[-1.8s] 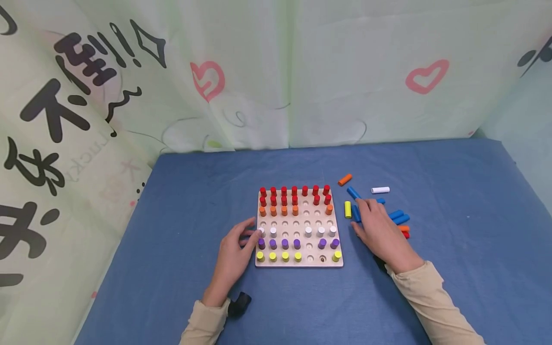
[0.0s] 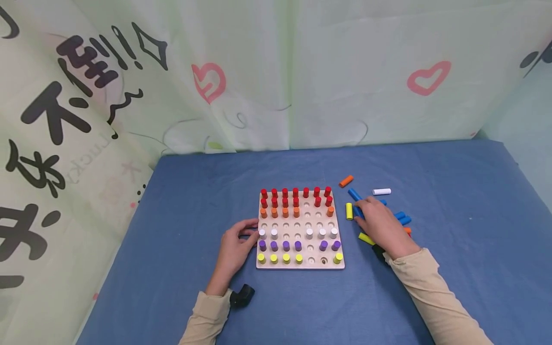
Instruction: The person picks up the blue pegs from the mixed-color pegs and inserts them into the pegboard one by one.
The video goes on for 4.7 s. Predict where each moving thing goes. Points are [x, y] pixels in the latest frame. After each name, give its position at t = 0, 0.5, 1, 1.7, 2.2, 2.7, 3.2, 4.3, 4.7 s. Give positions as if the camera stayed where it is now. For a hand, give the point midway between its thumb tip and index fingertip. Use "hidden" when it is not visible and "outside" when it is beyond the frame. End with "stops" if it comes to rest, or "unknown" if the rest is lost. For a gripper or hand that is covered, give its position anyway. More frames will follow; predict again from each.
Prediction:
blue peg: [358, 212] [357, 211] [358, 210] [354, 205] [349, 205] [343, 204] [335, 205] [319, 206] [314, 206]
right hand: [359, 212] [360, 212] [361, 211] [357, 208] [352, 207] [345, 208] [339, 207] [323, 208] [318, 208]

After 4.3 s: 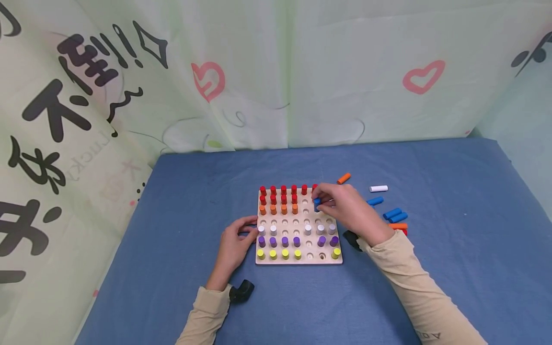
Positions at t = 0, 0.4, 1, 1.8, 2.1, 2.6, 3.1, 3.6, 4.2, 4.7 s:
blue peg: [317, 202] [312, 203] [303, 204] [292, 206] [289, 205] [285, 207] [278, 208] [271, 210] [264, 213] [262, 216]
right hand: [321, 204] [316, 204] [308, 207] [297, 209] [294, 209] [290, 209] [284, 211] [277, 213] [271, 216] [269, 217]

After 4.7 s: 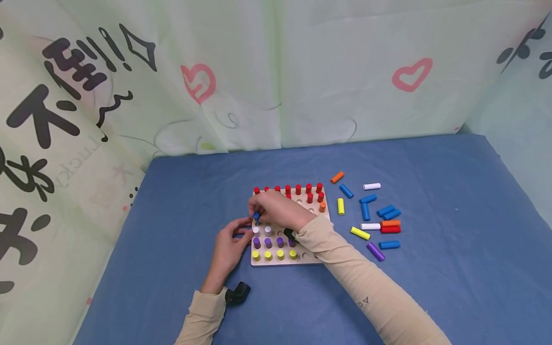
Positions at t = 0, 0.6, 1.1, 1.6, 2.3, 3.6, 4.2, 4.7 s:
right hand: [263, 218] [262, 220] [263, 220] [264, 220] [265, 219] [275, 216] [284, 213] [293, 209]

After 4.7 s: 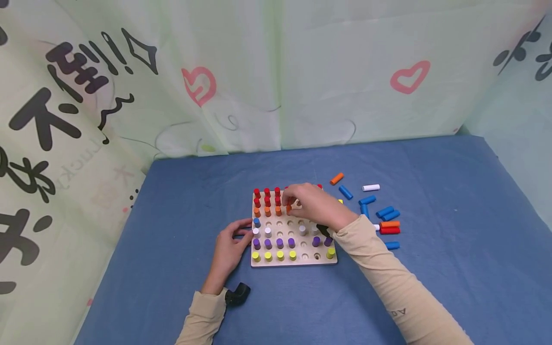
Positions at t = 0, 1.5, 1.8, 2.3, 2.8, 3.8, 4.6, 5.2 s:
right hand: [292, 211] [323, 196] [328, 194] [334, 192] [341, 190] [347, 189] stops

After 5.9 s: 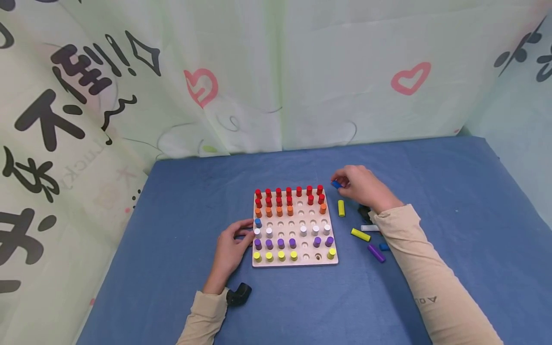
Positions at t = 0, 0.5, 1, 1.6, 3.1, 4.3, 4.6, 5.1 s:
blue peg: [336, 185] [330, 184] [325, 185] [319, 187] [300, 195] [285, 203] [281, 205] [276, 208]
right hand: [341, 186] [336, 186] [331, 188] [324, 190] [307, 197] [291, 206] [287, 208] [282, 210]

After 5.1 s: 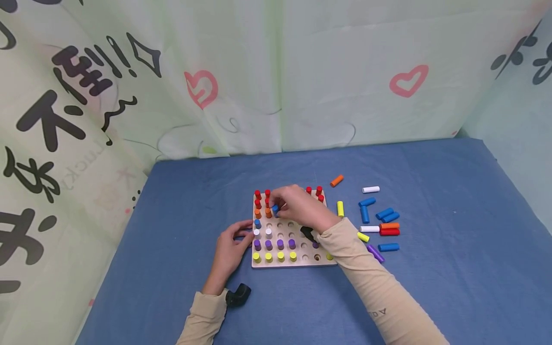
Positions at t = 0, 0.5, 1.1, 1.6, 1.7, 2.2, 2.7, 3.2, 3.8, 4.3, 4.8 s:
blue peg: [275, 209] [271, 212] [268, 217] [268, 220] stops
right hand: [282, 211] [277, 215] [274, 219] [275, 221] [275, 221] [275, 222] [275, 223] [275, 221] [285, 217] [299, 213] [309, 210]

